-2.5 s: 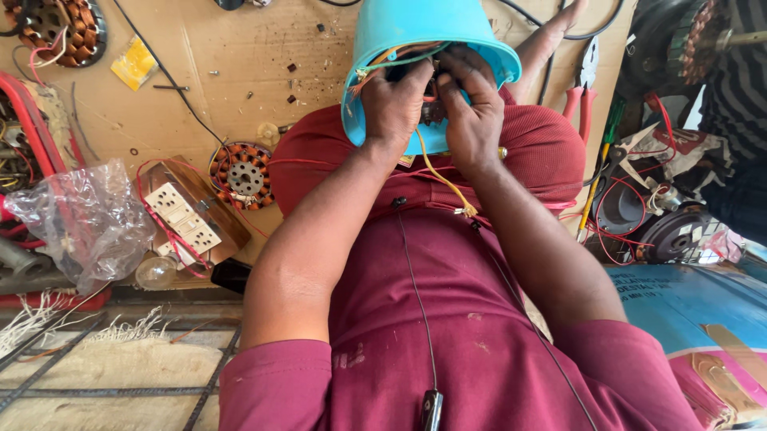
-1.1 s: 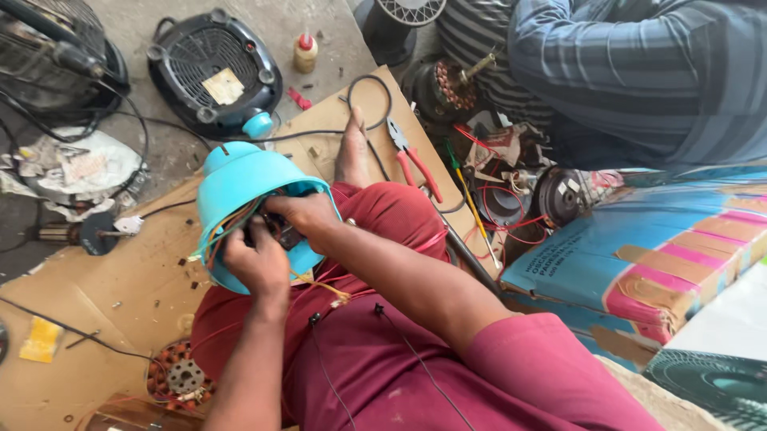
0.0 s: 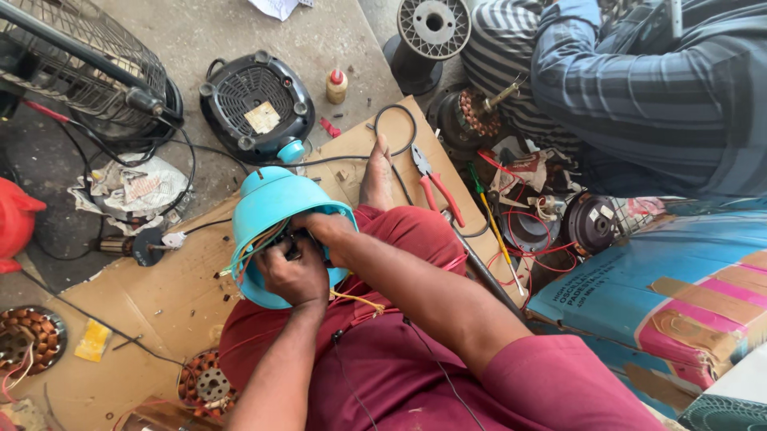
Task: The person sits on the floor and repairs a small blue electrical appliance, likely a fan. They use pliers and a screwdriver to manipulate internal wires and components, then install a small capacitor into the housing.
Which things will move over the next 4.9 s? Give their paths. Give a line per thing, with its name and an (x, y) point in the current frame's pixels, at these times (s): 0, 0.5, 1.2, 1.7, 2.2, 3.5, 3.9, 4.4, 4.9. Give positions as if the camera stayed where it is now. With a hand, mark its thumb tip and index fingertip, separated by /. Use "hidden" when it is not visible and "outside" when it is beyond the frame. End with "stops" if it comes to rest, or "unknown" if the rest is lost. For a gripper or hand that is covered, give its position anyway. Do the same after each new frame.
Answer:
blue plastic motor housing: (288, 230) (284, 220) (281, 222) (277, 225) (277, 227) (276, 230) (277, 230) (281, 232) (257, 241)
left hand: (297, 237)/(289, 243) (300, 236)/(291, 239) (299, 232)/(291, 239) (297, 236)/(292, 240) (298, 235)/(294, 243) (312, 233)/(294, 236) (312, 235)/(298, 240) (314, 232)/(299, 234) (249, 306)/(229, 308)
right hand: (293, 226)/(301, 227) (296, 223)/(292, 228) (302, 220)/(298, 218) (295, 226)/(299, 217) (298, 219)/(297, 216) (304, 245)/(307, 241) (301, 246)/(306, 244) (308, 244)/(310, 240) (333, 211)/(323, 189)

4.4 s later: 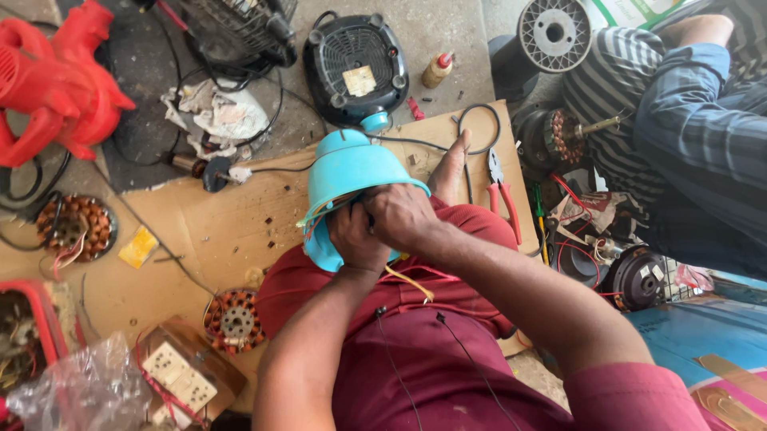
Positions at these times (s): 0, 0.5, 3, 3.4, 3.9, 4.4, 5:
blue plastic motor housing: (357, 194) (337, 196) hidden (344, 165) (348, 176) (356, 185) (356, 185)
small component with wire leads: hidden hidden hidden hidden (461, 114) (416, 219) (410, 220)
left hand: (385, 205)/(371, 202) (309, 256)/(290, 251) unknown
right hand: (376, 215)/(378, 212) (411, 191)/(407, 166) (394, 176)/(385, 170) (398, 146)/(395, 139) (453, 124)/(456, 113) (428, 226)/(422, 218) (413, 223)/(404, 210)

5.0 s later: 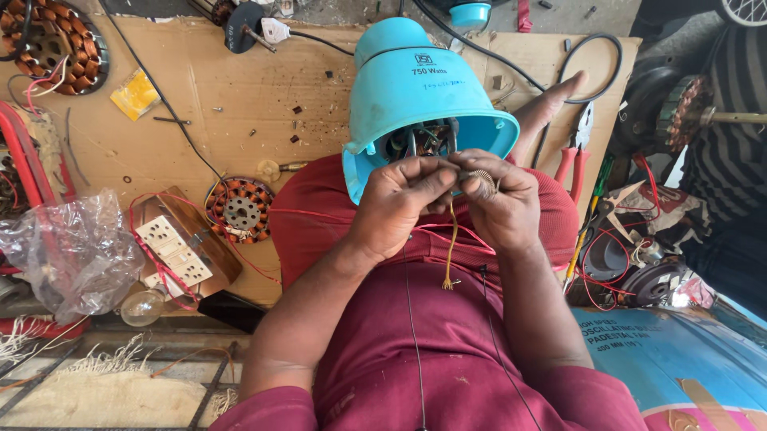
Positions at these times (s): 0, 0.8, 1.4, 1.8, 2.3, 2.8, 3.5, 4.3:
blue plastic motor housing: (422, 108) (407, 92) (395, 86) (395, 88) (399, 92) (394, 99) (398, 97) (404, 97)
small component with wire leads: (472, 178) (461, 123) (456, 119) (455, 119) hidden hidden hidden hidden
left hand: (447, 176)/(455, 168) (430, 149)/(415, 153) (428, 147)/(416, 151) (430, 149)/(416, 153) (425, 148)/(415, 126) (428, 155)/(418, 117) (431, 159)/(416, 119) (433, 162)/(420, 119)
right hand: (474, 184)/(470, 164) (456, 119)/(452, 111) (454, 114)/(450, 106) (452, 114)/(446, 105) (452, 122)/(447, 129) (457, 128)/(450, 124) (444, 123)/(439, 117) (449, 126)/(448, 113)

